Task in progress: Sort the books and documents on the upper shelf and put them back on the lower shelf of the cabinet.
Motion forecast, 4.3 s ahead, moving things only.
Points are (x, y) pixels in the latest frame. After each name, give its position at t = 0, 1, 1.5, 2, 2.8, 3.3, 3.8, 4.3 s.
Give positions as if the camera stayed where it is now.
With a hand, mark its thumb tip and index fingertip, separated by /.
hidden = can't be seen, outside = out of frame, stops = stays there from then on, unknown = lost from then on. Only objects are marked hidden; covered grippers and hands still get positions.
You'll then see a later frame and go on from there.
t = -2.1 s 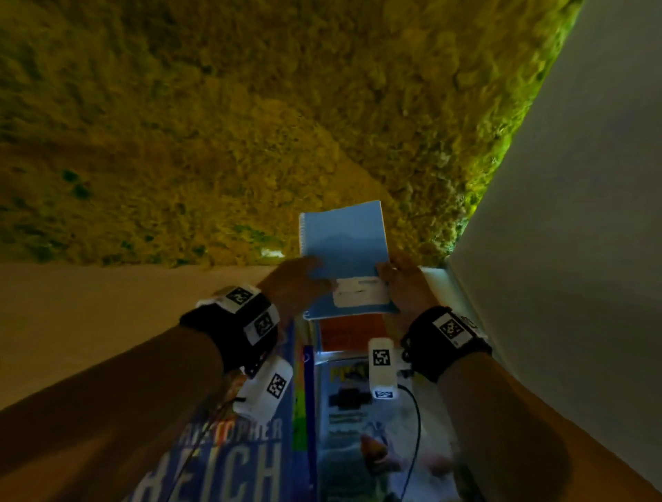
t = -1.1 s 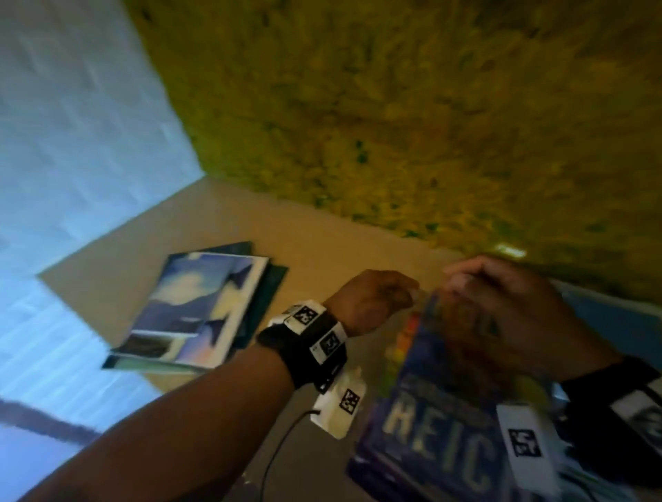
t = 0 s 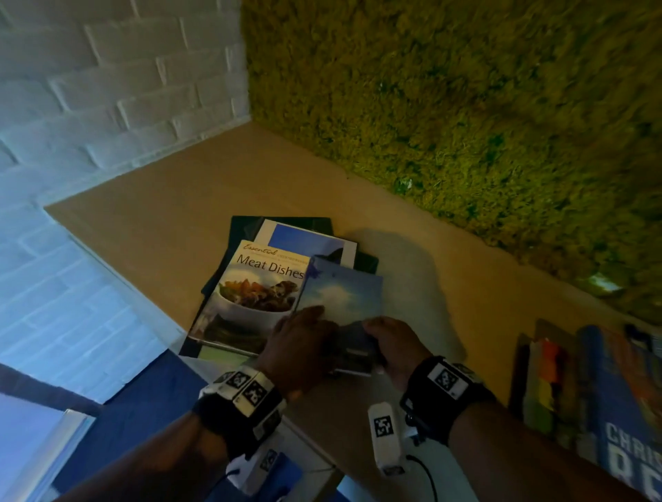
small notebook with mountain cover: (339, 311) (660, 293) outside outside stops
Meat Dishes cookbook: (253, 296) (253, 296) (253, 296) (253, 296) (266, 301) (273, 305) (290, 292) (408, 338)
dark green folder with blue photo: (306, 244) (306, 244) (306, 244) (306, 244) (306, 244) (336, 300) (419, 339) (427, 416)
dark green folder with blue photo: (244, 230) (244, 230) (244, 230) (244, 230) (244, 230) (244, 230) (244, 230) (284, 276)
left hand: (339, 356)/(342, 331) (621, 330)/(556, 294) outside outside (253, 303)/(234, 281) (249, 294)/(250, 288) (267, 279)/(271, 278) (286, 297)/(270, 283)
right hand: (364, 324)/(359, 336) outside outside outside (351, 329)/(346, 334) (343, 339)/(349, 326) (426, 370)/(446, 361) (434, 339)/(433, 329)

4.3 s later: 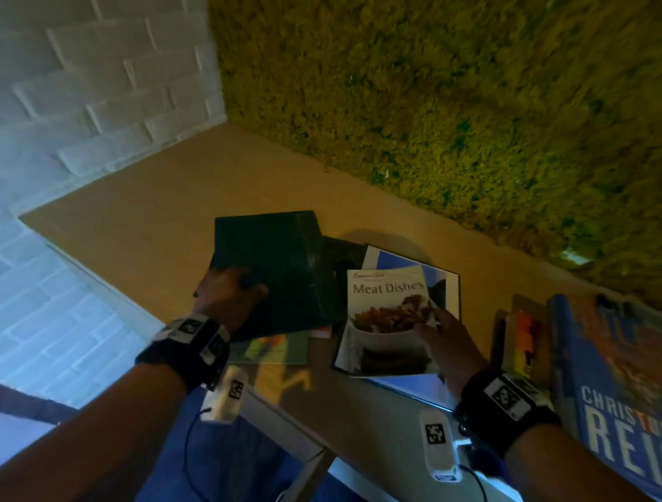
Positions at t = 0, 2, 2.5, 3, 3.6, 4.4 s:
Meat Dishes cookbook: (390, 321) (385, 372) (381, 367) (387, 366) (592, 220) (281, 302)
dark green folder with blue photo: (269, 271) (407, 297) (405, 292) (406, 286) (404, 313) (403, 297)
green Frida Kahlo book: (269, 349) (269, 349) (269, 349) (269, 349) (269, 349) (233, 266)
left hand: (268, 288)/(252, 277) (367, 313)/(353, 286) (368, 308)/(354, 287) (373, 306)/(352, 290) (368, 320)/(362, 285) (257, 309)/(238, 290)
right hand: (414, 319)/(413, 310) (476, 313)/(458, 316) (422, 338)/(417, 333) (426, 337)/(430, 329) (630, 234)/outside (329, 338)/(332, 339)

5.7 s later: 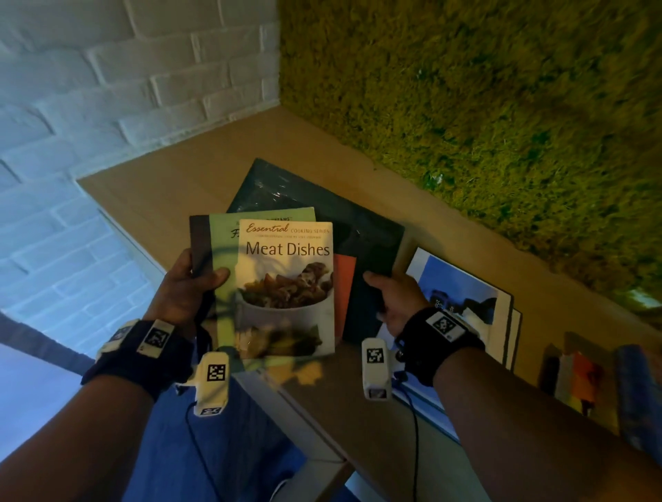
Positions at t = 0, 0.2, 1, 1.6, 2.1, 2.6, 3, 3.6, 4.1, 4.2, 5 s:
Meat Dishes cookbook: (286, 289) (282, 295) (321, 290) (321, 290) (321, 290) (321, 290) (321, 290) (317, 313) (285, 297) (256, 289) (212, 295)
dark green folder with blue photo: (514, 340) (514, 340) (514, 340) (450, 420) hidden hidden hidden hidden hidden hidden hidden
dark green folder with blue photo: (460, 311) (460, 311) (460, 311) (462, 411) hidden hidden hidden hidden hidden hidden hidden
dark green folder with blue photo: (331, 233) (366, 212) (476, 339) (503, 323) (554, 314) (510, 390) (502, 364) stops
green Frida Kahlo book: (225, 279) (223, 271) (279, 275) (279, 275) (279, 275) (279, 275) (279, 275) (261, 293) (341, 313) (317, 297) (275, 291)
orange Philippine Constitution booklet: (344, 292) (338, 281) (357, 268) (357, 268) (357, 268) (357, 268) (357, 268) (357, 268) (356, 276) (343, 277) (327, 294)
left hand: (228, 274)/(226, 252) (228, 271)/(225, 257) (428, 311)/(414, 289) (442, 305)/(423, 285) (442, 298)/(427, 267) (446, 340)/(415, 303) (298, 292)/(279, 271) (256, 291)/(253, 275) (263, 302)/(256, 279) (236, 294)/(226, 271) (190, 295)/(180, 280)
right hand: (362, 273)/(365, 269) (412, 227)/(410, 219) (442, 386)/(442, 361) (503, 337)/(538, 329) (544, 354)/(548, 353) (489, 351)/(516, 326) (361, 332)/(363, 318) (349, 331)/(349, 309) (347, 322)/(340, 317) (360, 310)/(359, 298) (342, 332)/(359, 317)

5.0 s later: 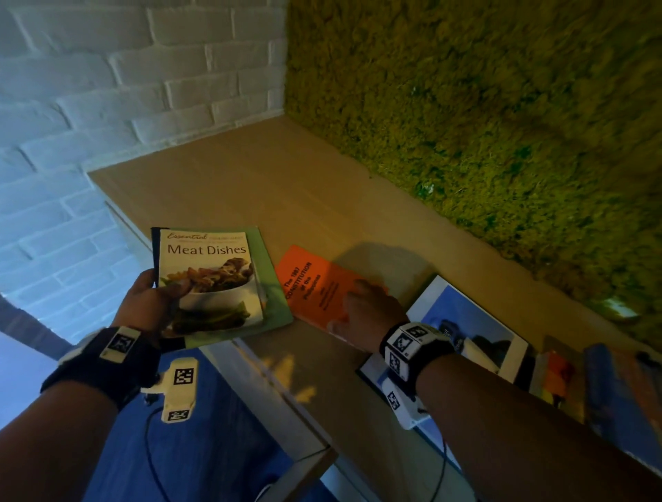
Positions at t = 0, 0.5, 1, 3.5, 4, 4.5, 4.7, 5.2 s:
Meat Dishes cookbook: (210, 281) (222, 285) (255, 283) hidden hidden hidden hidden hidden
green Frida Kahlo book: (269, 279) (282, 283) (312, 290) hidden hidden (355, 292) stops
orange Philippine Constitution booklet: (319, 290) (330, 302) (385, 252) hidden hidden (277, 252) stops
left hand: (189, 280)/(181, 266) (201, 286)/(195, 268) (240, 285)/(233, 265) outside (610, 473)/outside unknown
right hand: (331, 323)/(347, 311) (329, 317)/(358, 294) (399, 256)/(403, 259) outside outside/(656, 422) (659, 439)/(650, 411) outside outside

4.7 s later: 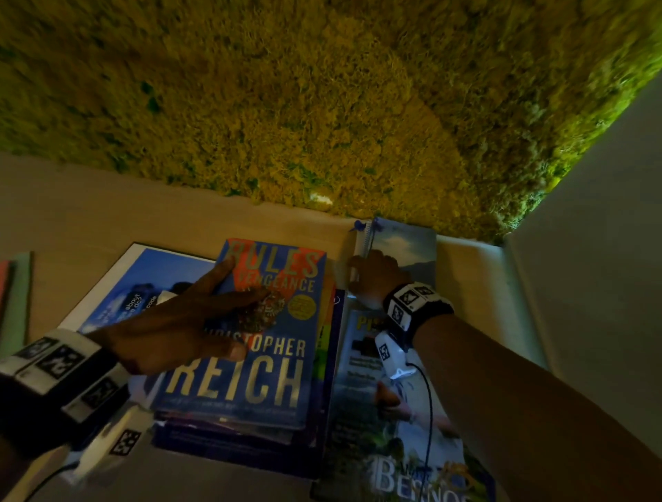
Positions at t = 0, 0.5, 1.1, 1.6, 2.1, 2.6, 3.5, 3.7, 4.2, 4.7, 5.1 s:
Bernos magazine with man on cover: (398, 404) (398, 404) (398, 404) (402, 375) (389, 371) (387, 366) (422, 358) stops
purple Sun & Moon Signs book: hidden (479, 408) (479, 408) (479, 408) (429, 407) (437, 396) (427, 330) (348, 308) (271, 312) (258, 313) (257, 320)
left hand: (239, 352)/(261, 281) (244, 346)/(262, 304) outside/(422, 464) (369, 482)/(410, 410) (401, 461)/(402, 420) (399, 458)/(379, 490) (373, 385)/(360, 332) (282, 329)/(300, 313) (193, 309)/(211, 313) (195, 299)/(223, 296) (227, 325)/(226, 278)
right hand: (348, 284)/(350, 264) (371, 381)/(385, 350) (460, 468)/(472, 451) (467, 462)/(469, 488) (449, 447)/(450, 453) (458, 407)/(449, 405) (481, 358)/(457, 323) (379, 339)/(380, 297) (299, 325)/(295, 341) (288, 322)/(279, 316) (310, 340)/(304, 337)

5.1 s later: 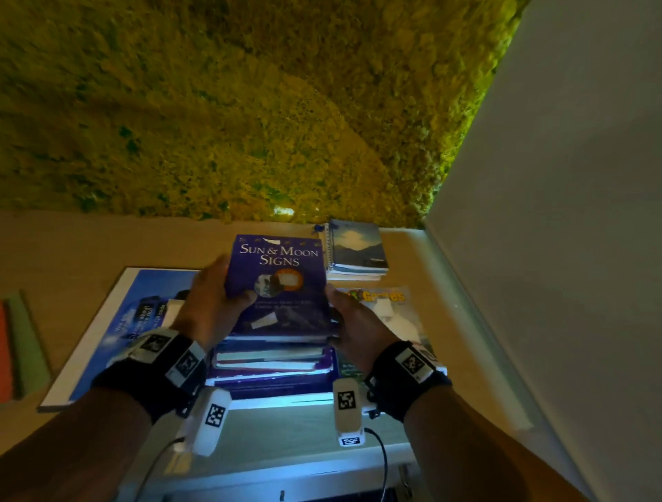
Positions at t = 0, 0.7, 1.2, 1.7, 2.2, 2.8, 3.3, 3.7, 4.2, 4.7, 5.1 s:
Meat Dishes cookbook: hidden hidden outside outside outside (234, 221) (391, 281) (362, 330) (367, 328) (366, 327) hidden
green Frida Kahlo book: (27, 342) (27, 342) (27, 342) (29, 331) outside (295, 144) (421, 244) (381, 296) (355, 305) (356, 305) (401, 294)
orange Philippine Constitution booklet: (5, 352) (5, 352) (5, 352) outside (18, 252) (299, 232) (426, 308) (396, 346) (404, 348) (406, 350) (406, 329)
purple Sun & Moon Signs book: (277, 286) (297, 296) stops
left hand: (265, 283)/(255, 254) (96, 325)/(90, 327) outside outside outside (258, 263)/(244, 237) (423, 328)/(420, 291) (410, 381)/(389, 344) (422, 407)/(399, 356) (429, 396)/(404, 357) (237, 252)/(227, 245)
right hand: (324, 281)/(312, 292) (194, 293)/(187, 299) outside/(5, 367) outside/(2, 351) (59, 263)/(59, 240) (328, 260)/(331, 237) (442, 326)/(438, 317) (414, 362)/(418, 352) (420, 364)/(422, 353) (420, 354)/(426, 341) (344, 299)/(331, 309)

